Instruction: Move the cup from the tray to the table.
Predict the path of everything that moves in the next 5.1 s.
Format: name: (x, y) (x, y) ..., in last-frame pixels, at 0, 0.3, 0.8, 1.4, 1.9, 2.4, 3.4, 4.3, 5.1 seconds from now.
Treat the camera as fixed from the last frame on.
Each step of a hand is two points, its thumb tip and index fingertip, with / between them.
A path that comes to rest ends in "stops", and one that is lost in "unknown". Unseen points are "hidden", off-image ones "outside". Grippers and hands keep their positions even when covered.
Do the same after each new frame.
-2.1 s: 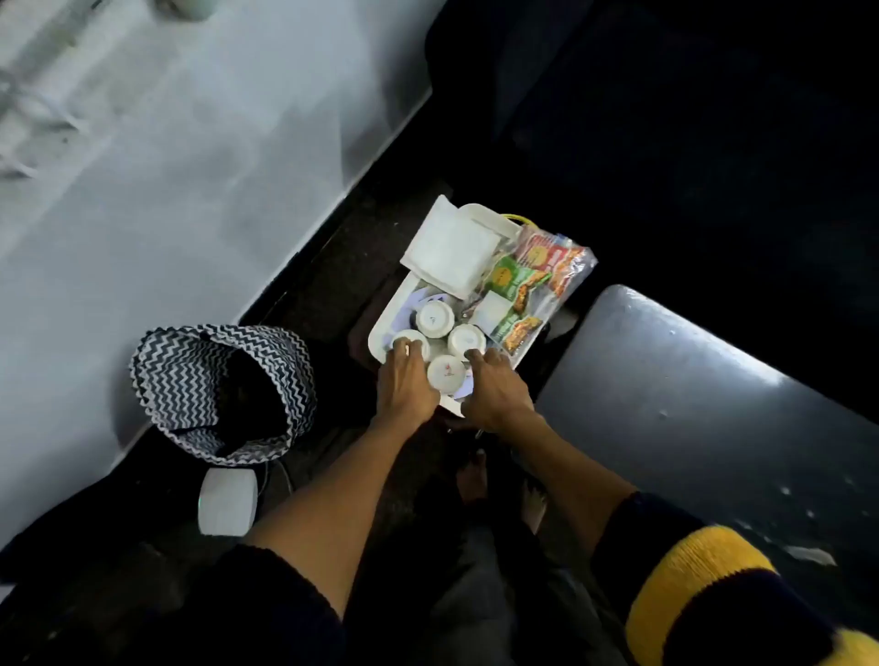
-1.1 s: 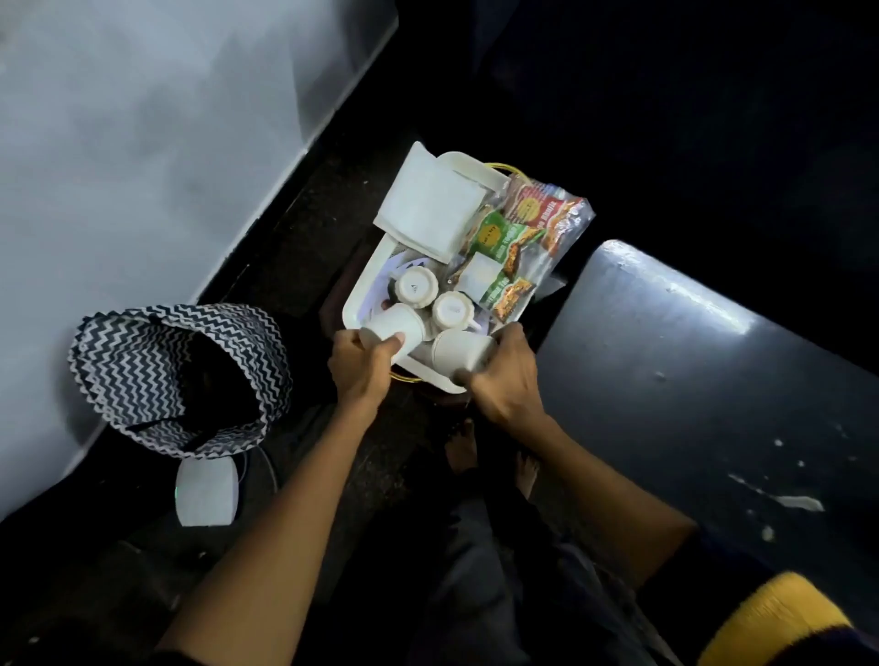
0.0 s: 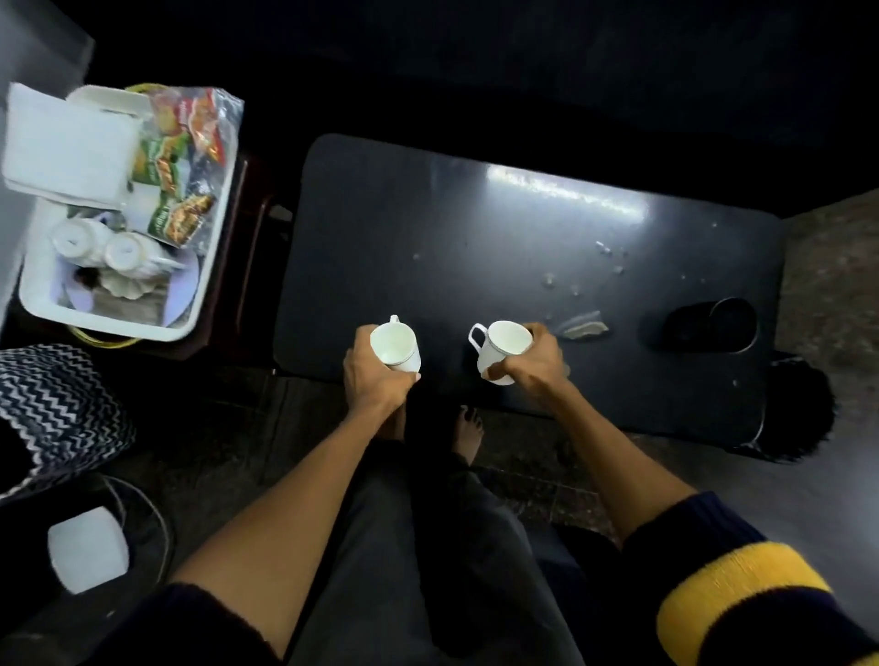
plain white mug: (396, 346) (419, 340) (451, 351) (453, 345) (450, 353) (455, 348) stops
plain white mug: (504, 349) (496, 347) (516, 358) (518, 356) (513, 361) (527, 359) stops
left hand: (424, 376)/(385, 334) (440, 365)/(407, 326) (462, 378)/(440, 331) (465, 370)/(450, 323) (454, 390)/(454, 330) (465, 373)/(446, 326) (459, 371)/(451, 320) (319, 313)/(297, 265) (95, 269)/(78, 217)
right hand: (480, 372)/(511, 336) (482, 379)/(504, 333) (494, 378)/(532, 344) (498, 369)/(535, 341) (519, 395)/(513, 336) (525, 351)/(549, 358) (510, 372)/(544, 336) (319, 320)/(330, 262) (116, 290)/(100, 229)

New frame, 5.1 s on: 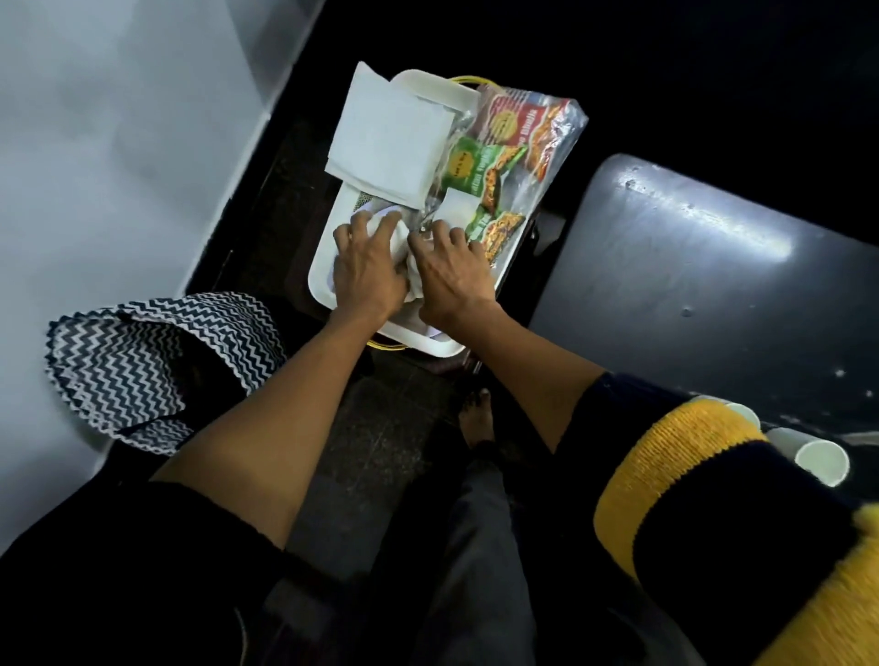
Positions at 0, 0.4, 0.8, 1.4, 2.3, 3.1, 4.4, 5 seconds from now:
white patterned teacup: (389, 233) (371, 246) (455, 300) (723, 362) (742, 364) (753, 368) stops
white patterned teacup: (423, 261) (428, 281) (565, 297) (832, 387) (819, 400) (837, 407) (834, 397) (834, 397)
left hand: (398, 273)/(396, 216) (392, 261)/(354, 226) (472, 310)/(471, 320) (766, 407)/(727, 350) (747, 398)/(749, 352) (774, 399)/(759, 354) (744, 465)/(727, 404) (738, 457)/(731, 407)
right hand: (420, 301)/(419, 235) (410, 312)/(431, 259) (541, 323)/(581, 277) (819, 402)/(873, 378) (811, 414)/(847, 394) (841, 418)/(867, 406) (794, 477)/(841, 446) (793, 482)/(836, 451)

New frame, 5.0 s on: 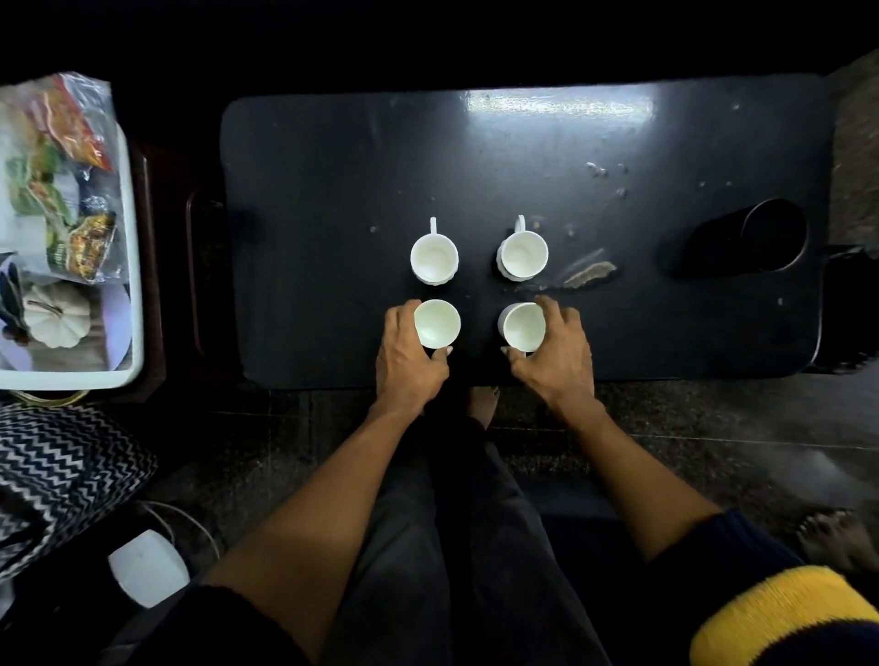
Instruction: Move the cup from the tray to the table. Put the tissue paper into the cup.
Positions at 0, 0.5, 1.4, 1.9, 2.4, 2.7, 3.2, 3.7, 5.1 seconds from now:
stack of white tissues: outside outside outside outside outside (25, 184) outside (180, 288) (722, 266)
left hand: (448, 351)/(421, 307) (449, 355)/(423, 312) (329, 321)/(311, 283) (51, 309)/(30, 276) outside outside outside outside/(37, 292) (724, 247)/(724, 232)
right hand: (506, 352)/(536, 304) (503, 351)/(534, 302) (325, 329)/(323, 254) (47, 289)/(33, 233) outside outside outside (131, 289)/(129, 260) (786, 279)/(792, 270)

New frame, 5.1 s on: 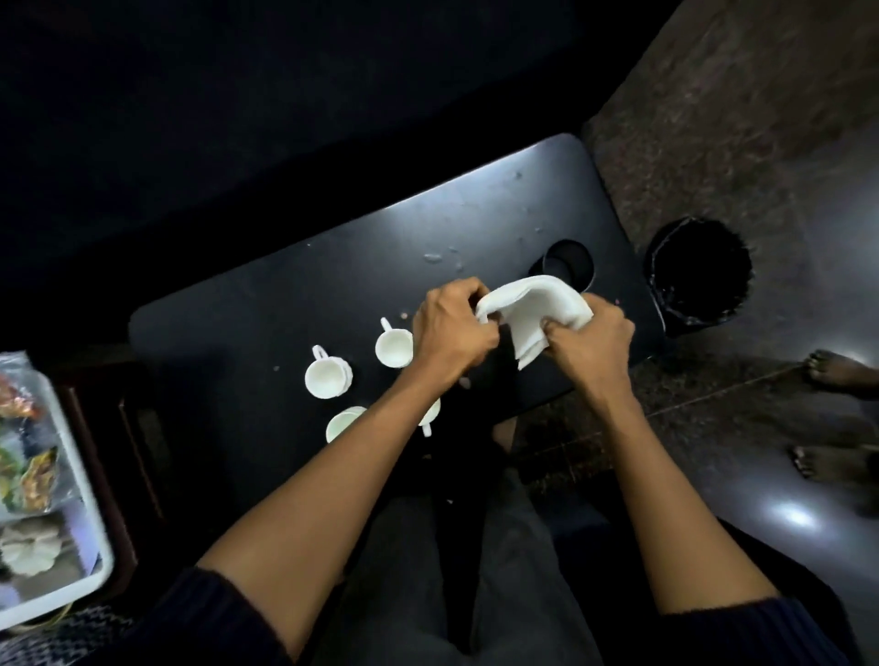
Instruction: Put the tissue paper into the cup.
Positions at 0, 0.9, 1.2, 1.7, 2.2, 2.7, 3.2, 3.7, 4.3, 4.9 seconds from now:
stack of white tissues: (533, 309) (587, 250) (583, 253) (578, 260) (545, 304) (545, 303) (501, 346) (470, 351) stops
dark tumbler cup: (564, 266) (564, 266) (564, 266) (560, 286) (527, 318) (527, 317) (485, 355) (460, 362) (463, 361) (446, 357)
left hand: (490, 320)/(488, 308) (584, 272)/(565, 267) (560, 270)/(556, 264) (560, 327)/(540, 279) (527, 313)/(520, 291) (540, 293)/(526, 284) (468, 364)/(469, 338) (442, 370)/(438, 354) (437, 391)/(435, 364) (328, 474)/(330, 442)
right hand: (549, 321)/(555, 311) (592, 263)/(604, 261) (599, 268)/(604, 262) (586, 279)/(579, 239) (553, 342)/(557, 313) (535, 326)/(551, 269) (488, 371)/(499, 327) (454, 375)/(467, 330) (490, 392)/(500, 374) (310, 468)/(319, 450)

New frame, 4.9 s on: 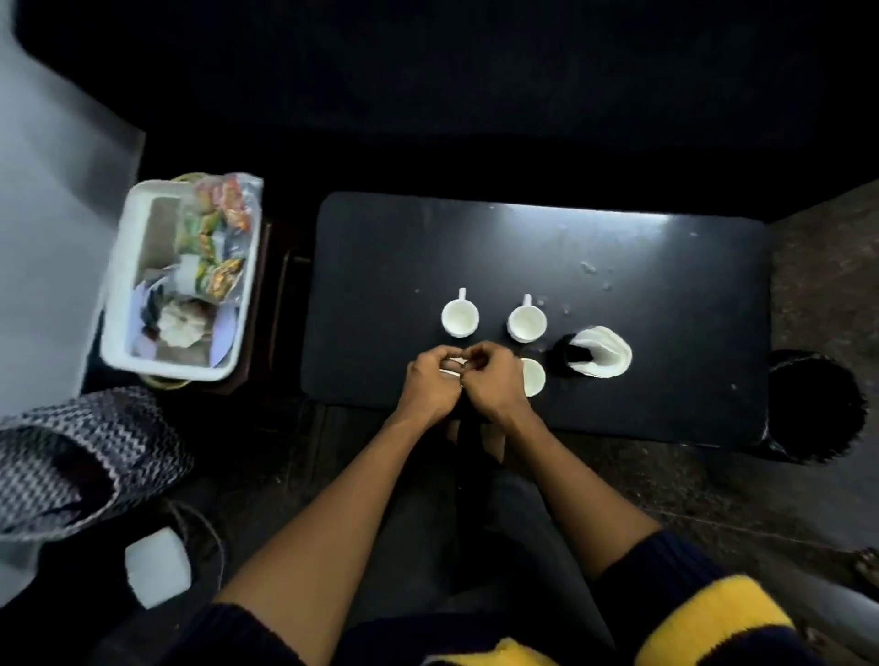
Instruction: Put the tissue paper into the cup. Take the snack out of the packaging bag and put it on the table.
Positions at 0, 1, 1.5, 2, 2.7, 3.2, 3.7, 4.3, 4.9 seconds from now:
clear zip bag: (218, 236) (236, 233) (242, 234) (246, 237) (332, 288) (332, 281) (332, 314) (327, 329) (312, 322)
red snack packet: (225, 200) (231, 200) (238, 204) (240, 209) (330, 229) (322, 241) (309, 259) stops
light green snack packet: (200, 233) (113, 225) (126, 223) (112, 216) (226, 253) (185, 257) hidden hidden hidden
dark green snack packet: (218, 277) (217, 277) (225, 272) (252, 293) (301, 333) hidden hidden hidden hidden
left hand: (460, 384)/(468, 362) (184, 308)/(173, 274) (203, 325)/(193, 277) (221, 314)/(177, 274) (274, 325)/(304, 317) (265, 331)/(273, 317) (300, 268)/(301, 285) (285, 284)/(283, 301) (254, 252)/(245, 264)
right hand: (454, 370)/(459, 363) (199, 279)/(233, 268) (208, 269)/(219, 269) (185, 269)/(174, 259) (323, 269)/(334, 263) (299, 258)/(293, 259) (293, 294)/(296, 297) (277, 252)/(289, 283) (267, 266)/(285, 277)

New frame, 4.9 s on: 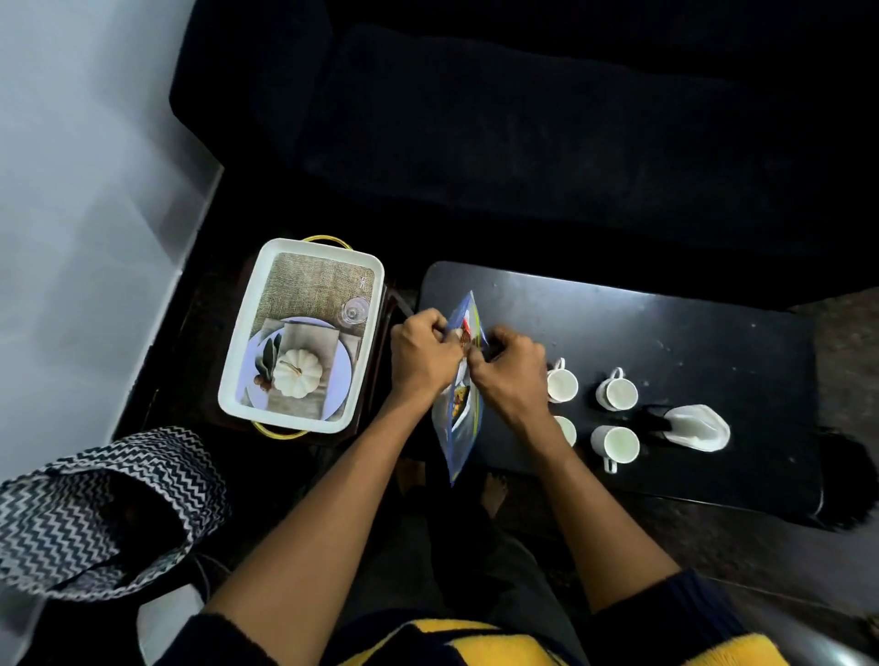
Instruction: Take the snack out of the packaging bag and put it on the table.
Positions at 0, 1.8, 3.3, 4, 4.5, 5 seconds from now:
clear zip bag: (460, 387) (492, 358) (458, 349) (443, 354) (437, 330) (458, 348)
red snack packet: (466, 330) (447, 332) (466, 328) (486, 315) (500, 312) (500, 312)
light green snack packet: hidden (446, 368) (462, 355) (471, 365) (471, 365) hidden
dark green snack packet: hidden (471, 411) (497, 358) (517, 345) stops
left hand: (457, 330)/(449, 341) (425, 356)/(448, 366) (395, 346)/(403, 349) (418, 332)/(421, 324) (409, 307)/(430, 308) (457, 337)/(485, 343)
right hand: (472, 345)/(483, 354) (504, 380)/(472, 363) (509, 323)/(507, 329) (524, 310)/(526, 318) (466, 324)/(471, 305) (462, 359)/(470, 335)

